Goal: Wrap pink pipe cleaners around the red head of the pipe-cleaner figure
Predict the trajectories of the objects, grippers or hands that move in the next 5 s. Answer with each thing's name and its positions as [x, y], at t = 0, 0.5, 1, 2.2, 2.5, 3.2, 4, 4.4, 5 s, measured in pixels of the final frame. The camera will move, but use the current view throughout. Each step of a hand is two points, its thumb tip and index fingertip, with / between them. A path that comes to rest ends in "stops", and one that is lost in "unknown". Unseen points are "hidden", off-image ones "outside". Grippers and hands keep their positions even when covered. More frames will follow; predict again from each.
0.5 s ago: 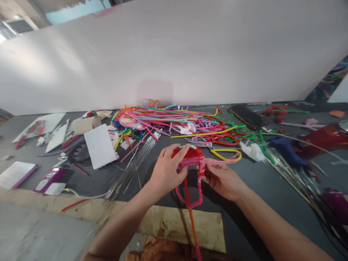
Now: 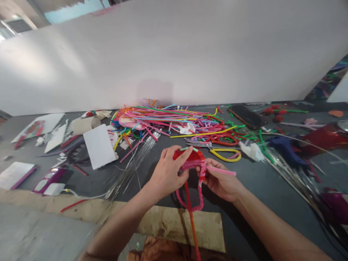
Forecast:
red and pink pipe-cleaner figure: [192, 165] [192, 165] [193, 165] [197, 167] [201, 167] [202, 165] [192, 161] [190, 161] [182, 159]
left hand: [184, 169]/[192, 148] [182, 168]/[191, 148] [183, 167]/[192, 148] [186, 171]/[198, 154] [191, 171]/[202, 152] [203, 179]/[205, 164] [179, 171]/[176, 161] [176, 158]/[175, 162] [176, 160]/[178, 162]
right hand: [205, 166]/[205, 166] [203, 163]/[201, 161] [202, 168]/[201, 154] [203, 173]/[203, 170] [207, 170]/[207, 168] [213, 170]/[207, 156] [208, 157]/[205, 150] [210, 157]/[210, 146] [185, 161]/[184, 160]

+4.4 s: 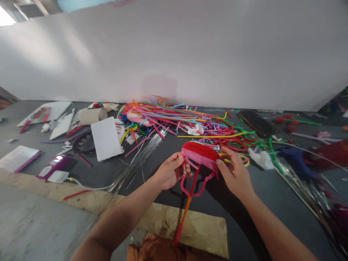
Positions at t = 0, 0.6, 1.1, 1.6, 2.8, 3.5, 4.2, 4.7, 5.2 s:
red and pink pipe-cleaner figure: [199, 162] [191, 159] [197, 159] [197, 160] [201, 162] [197, 159] stops
left hand: [185, 157]/[183, 161] [185, 160]/[186, 162] [187, 160]/[187, 163] [187, 161]/[186, 163] [183, 155]/[181, 162] [179, 151]/[180, 159] stops
right hand: [220, 160]/[220, 149] [194, 161]/[192, 161] [187, 167]/[182, 166] [182, 178]/[181, 168] [221, 156]/[214, 153] [220, 159]/[215, 160] [220, 157]/[219, 163] [220, 158]/[214, 160] [219, 158]/[215, 161]

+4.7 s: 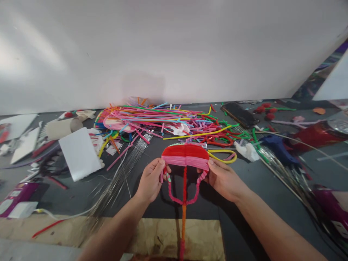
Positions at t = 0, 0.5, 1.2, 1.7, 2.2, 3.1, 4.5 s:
red and pink pipe-cleaner figure: [185, 165] [184, 163] [185, 164] [184, 163] [189, 167] [188, 170] [188, 175]
left hand: [166, 160]/[167, 168] [165, 159]/[166, 167] [165, 161]/[167, 169] [165, 160]/[167, 166] [169, 163]/[172, 172] [170, 166]/[176, 167] [170, 164]/[172, 171]
right hand: [207, 160]/[202, 163] [206, 161]/[203, 164] [205, 160]/[209, 170] [208, 158]/[203, 163] [209, 158]/[209, 169] stops

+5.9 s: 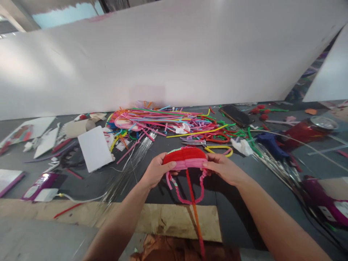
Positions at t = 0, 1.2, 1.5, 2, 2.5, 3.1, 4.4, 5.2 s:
red and pink pipe-cleaner figure: [186, 166] [186, 167] [183, 165] [187, 158] [187, 158] [188, 163] [196, 164] [197, 163]
left hand: [178, 163]/[175, 160] [178, 163]/[175, 161] [174, 160]/[172, 157] [161, 149]/[171, 154] [177, 161]/[176, 158] [184, 168]/[184, 162] [192, 165]/[189, 165] [191, 164]/[190, 165]
right hand: [202, 163]/[204, 167] [199, 163]/[200, 165] [203, 159]/[201, 168] [203, 157]/[202, 160] [202, 157]/[200, 151] [191, 164]/[189, 156] [194, 188]/[191, 190] [191, 185]/[186, 185]

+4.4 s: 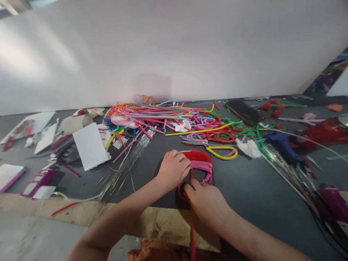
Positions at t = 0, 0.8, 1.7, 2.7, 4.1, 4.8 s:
red and pink pipe-cleaner figure: [196, 166] [196, 165] [187, 163] [191, 166] [180, 169] [180, 167]
left hand: [191, 167]/[188, 166] [190, 166]/[188, 166] [160, 172]/[173, 166] [164, 165]/[169, 157] [166, 169]/[163, 155] [164, 165]/[168, 156]
right hand: [192, 191]/[188, 193] [189, 189]/[183, 187] [192, 172]/[187, 164] [177, 175]/[180, 177] [255, 164]/[251, 162] [224, 148]/[214, 141]

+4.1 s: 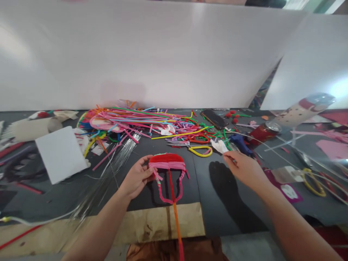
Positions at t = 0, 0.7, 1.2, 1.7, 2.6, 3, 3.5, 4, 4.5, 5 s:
scissors with yellow and red handles: [192, 146] [193, 147] [195, 146] [207, 159] [188, 173] [187, 175] [185, 175] [183, 176] [196, 155] [199, 160]
left hand: [157, 169]/[152, 158] [154, 167]/[156, 158] [154, 165]/[156, 159] [154, 166]/[156, 160] [149, 170]/[153, 167] [149, 170]/[152, 168] [150, 172]/[154, 169] [152, 172]/[154, 169] [151, 168]/[153, 167] [156, 170]/[156, 168]
right hand: [226, 157]/[223, 157] [204, 148]/[195, 143] [203, 150]/[193, 138] [202, 164]/[199, 152] [191, 173]/[185, 166] [191, 173]/[184, 166] [190, 174]/[182, 166] [186, 175]/[177, 168] [195, 159]/[194, 148] [176, 174]/[177, 169]

